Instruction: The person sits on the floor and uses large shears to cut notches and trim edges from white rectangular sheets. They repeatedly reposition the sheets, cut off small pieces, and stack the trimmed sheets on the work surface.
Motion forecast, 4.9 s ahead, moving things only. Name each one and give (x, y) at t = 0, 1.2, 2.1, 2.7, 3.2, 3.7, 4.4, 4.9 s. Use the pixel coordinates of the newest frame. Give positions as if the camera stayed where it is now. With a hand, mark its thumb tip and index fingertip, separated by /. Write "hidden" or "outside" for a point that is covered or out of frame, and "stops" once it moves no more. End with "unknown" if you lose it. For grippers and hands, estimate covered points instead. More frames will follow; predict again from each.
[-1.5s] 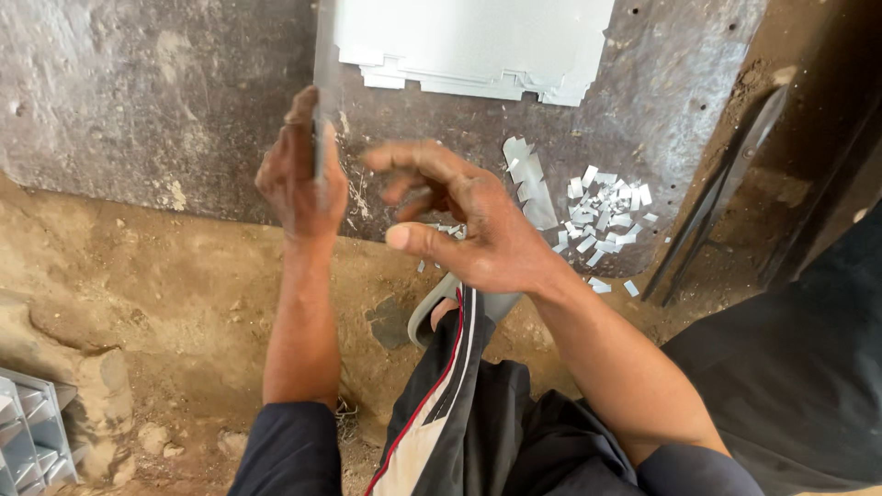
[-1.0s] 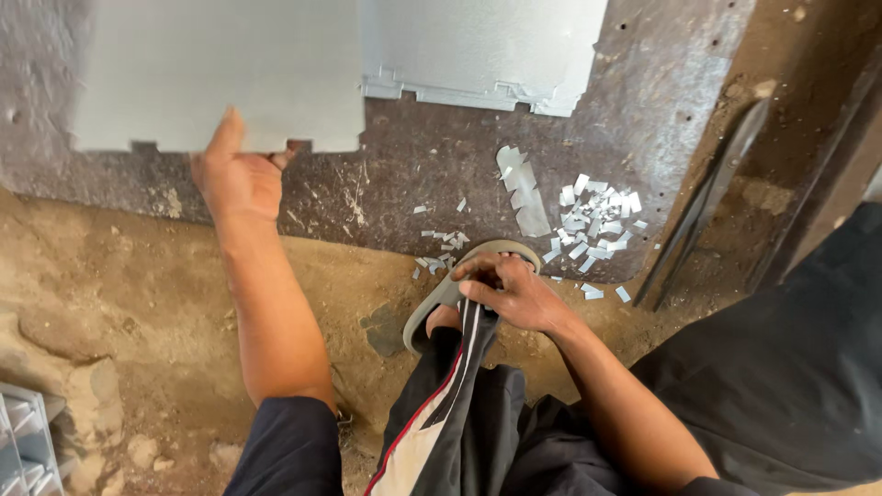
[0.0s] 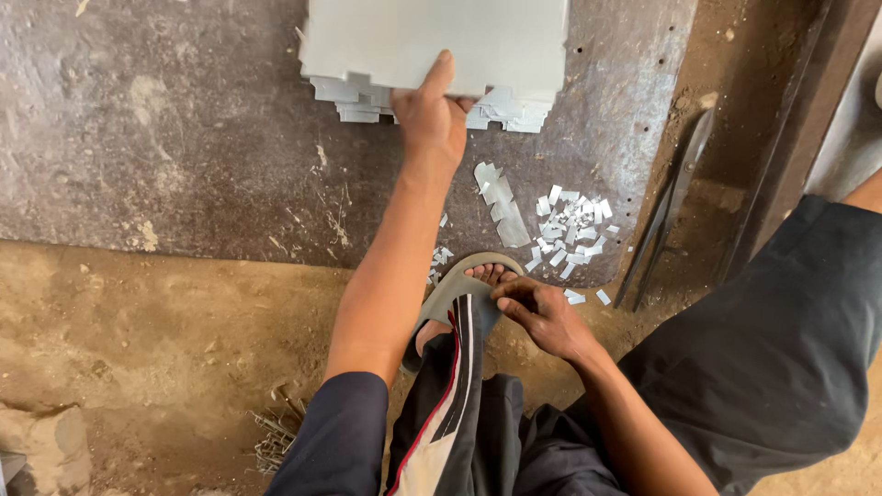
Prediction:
large notched metal sheet: (436, 34) (475, 36) stops
large iron shears: (670, 201) (679, 209) (671, 224) (683, 220) outside (787, 461) (762, 456) (762, 456)
bunch of metal strips with trimmed corners: hidden (819, 412) (819, 412) (819, 412) (819, 412) (819, 412) (820, 394) (831, 415)
left hand: (448, 61)/(437, 50) (505, 292)/(500, 289) (427, 468)/(458, 442) (450, 466)/(482, 417) (680, 484)/(691, 449) outside/(697, 444) (709, 437)/(718, 403) (733, 434)/(742, 407)
right hand: (500, 305)/(500, 296) (629, 285)/(655, 278) (642, 294)/(654, 282) (638, 294)/(642, 277) outside (740, 456)/(735, 468) (784, 371)/(788, 386) (821, 411)/(803, 411)

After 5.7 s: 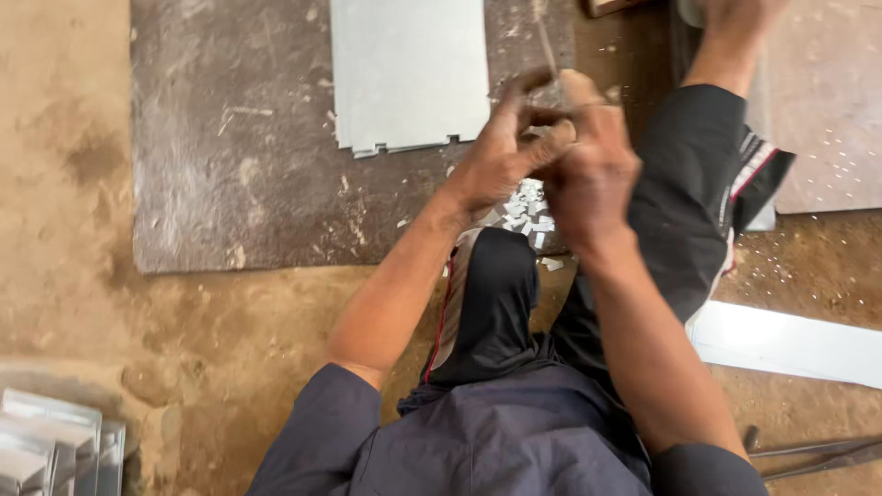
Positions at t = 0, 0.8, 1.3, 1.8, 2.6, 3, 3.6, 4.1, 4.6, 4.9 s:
bunch of metal strips with trimmed corners: (549, 62) (283, 205) (295, 206) stops
small notched metal template: (466, 195) (466, 195) (460, 181) (484, 165) (597, 174) (603, 181) (597, 178) (594, 183) (578, 192) (559, 183)
pile of small metal offcuts: (525, 211) (525, 211) (525, 211) (525, 211) (537, 201) (553, 262) (554, 272) (544, 272) stops
left hand: (561, 129)/(544, 75) (271, 191)/(258, 187) (406, 210)/(387, 189) (471, 198)/(440, 166) (555, 161)/(545, 121) (561, 273)/(578, 232) (545, 262)/(563, 217) (522, 290)/(535, 265) (496, 232)/(497, 215) (395, 261)/(419, 253)
right hand: (563, 116)/(563, 96) (543, 240)/(542, 232) (466, 197)/(471, 187) (494, 183)/(494, 176) (581, 188)/(586, 175) (591, 192)/(595, 175) (586, 189)/(590, 174) (584, 194)/(589, 182) (576, 211)/(583, 211) (565, 197)/(565, 194)

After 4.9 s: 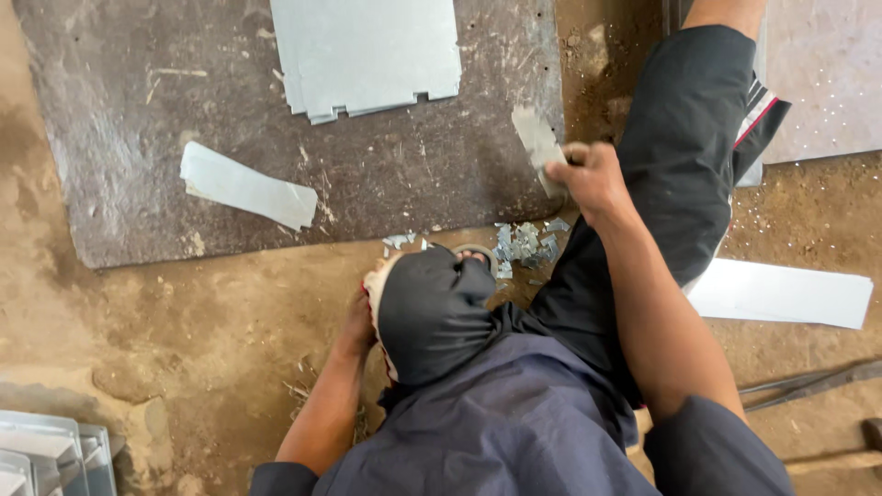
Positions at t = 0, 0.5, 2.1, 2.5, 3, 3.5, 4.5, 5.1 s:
large iron shears: (813, 383) (813, 383) hidden hidden hidden (787, 377) hidden (450, 126)
small notched metal template: (540, 149) (502, 145) stops
rectangular metal strip: (776, 293) (776, 293) hidden (417, 144) (351, 114) (362, 120) (333, 110) (329, 110)
rectangular metal strips: hidden hidden hidden (382, 84) (315, 78) (353, 97) (371, 117) (371, 117)
left hand: (369, 262)/(395, 249) (379, 336)/(394, 330) (433, 153)/(442, 126) (398, 163)/(397, 155) (348, 133)/(323, 118) (384, 160)/(364, 134) (365, 157)/(337, 153) (388, 162)/(326, 131)
right hand: (548, 168)/(547, 164) (777, 232)/(773, 226) unknown

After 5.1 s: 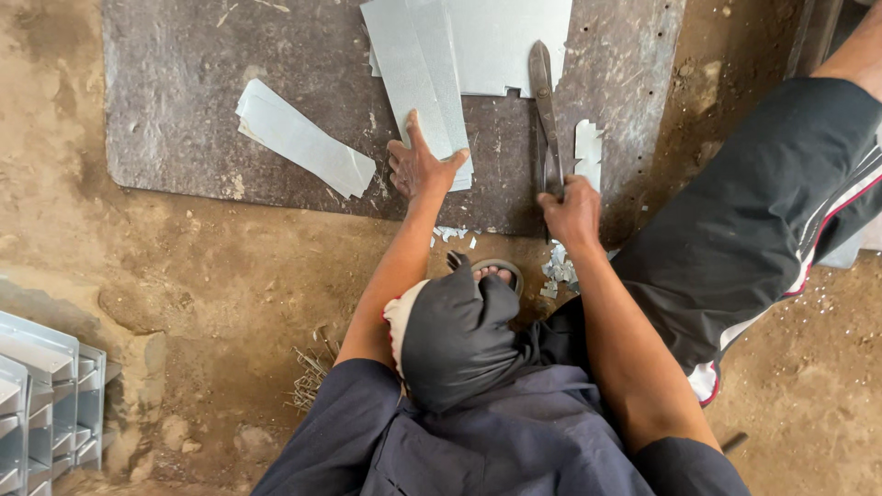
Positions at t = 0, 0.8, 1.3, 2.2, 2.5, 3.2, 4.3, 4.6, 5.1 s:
bunch of metal strips with trimmed corners: (305, 139) (305, 139) (305, 139) (305, 139) (305, 139) (305, 139) (296, 133) (287, 138) (249, 273)
rectangular metal strip: (412, 83) (483, 133) (522, 119) (454, 134) (485, 180) (489, 194) (491, 168) stops
rectangular metal strips: (448, 90) (429, 104) (424, 96) (427, 111) stops
left hand: (460, 153)/(405, 105) (435, 155)/(420, 156) (422, 151)/(409, 158) (456, 150)/(456, 137) (489, 197)/(485, 184) (497, 209)/(480, 196) (325, 140)/(258, 145) (307, 135)/(287, 142) (269, 274)/(241, 293)
right hand: (540, 188)/(560, 177) (475, 185)/(476, 181) (510, 181)/(508, 174) (492, 214)/(497, 216) (505, 207)/(501, 190) (509, 224)/(509, 214) (495, 237)/(505, 239) (497, 237)/(508, 239) (501, 240)/(517, 243)

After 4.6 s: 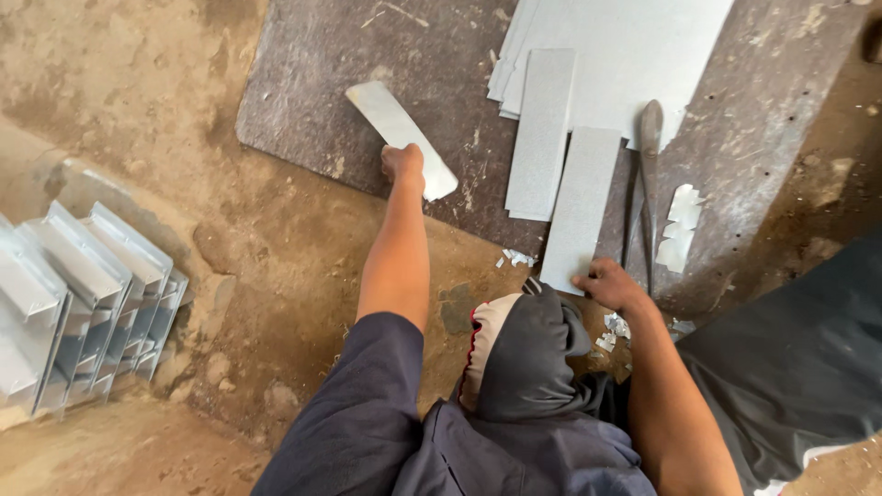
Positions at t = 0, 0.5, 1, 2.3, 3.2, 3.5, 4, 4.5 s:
large iron shears: (645, 190) (645, 190) (645, 190) (648, 201) (618, 235) (623, 232) (617, 236) (636, 243)
bunch of metal strips with trimmed corners: (401, 138) (331, 247) stops
rectangular metal strip: (580, 209) (581, 210) (560, 179) (502, 192) (529, 116) (528, 111) (532, 115) (525, 84)
left hand: (418, 139)/(396, 141) (344, 254)/(315, 264) (566, 259)/(572, 234) (550, 233)/(547, 217) (592, 158)/(579, 133) (596, 161)/(583, 138) (593, 167)/(578, 137) (568, 182)/(570, 167)
right hand: (567, 277)/(577, 283) (570, 282)/(585, 288) (578, 275)/(590, 272) (625, 259)/(637, 261) (602, 310)/(593, 309) (604, 302)/(592, 300) (598, 305)/(594, 325) (640, 266)/(616, 281)

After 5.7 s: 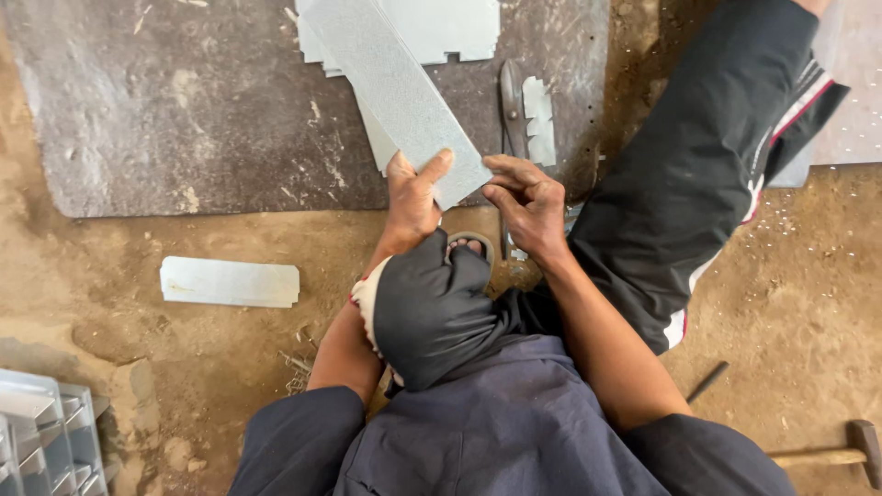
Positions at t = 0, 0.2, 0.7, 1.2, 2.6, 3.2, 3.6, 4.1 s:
large iron shears: (513, 145) (513, 145) (515, 150) (511, 160) (502, 180) stops
rectangular metal strip: (395, 94) (407, 100) (390, 122) (380, 116) (420, 53) (426, 53) (427, 57) (420, 67)
left hand: (447, 157)/(440, 136) (451, 163)/(440, 138) (441, 165)/(424, 145) (438, 153)/(422, 135) (477, 88)/(460, 77) (479, 93)/(461, 79) (481, 95)/(465, 83) (467, 101)/(452, 86)
right hand: (488, 189)/(492, 162) (487, 190)/(487, 170) (499, 204)/(522, 192) (502, 196)/(509, 199) (491, 202)/(491, 212) (498, 195)/(488, 218) stops

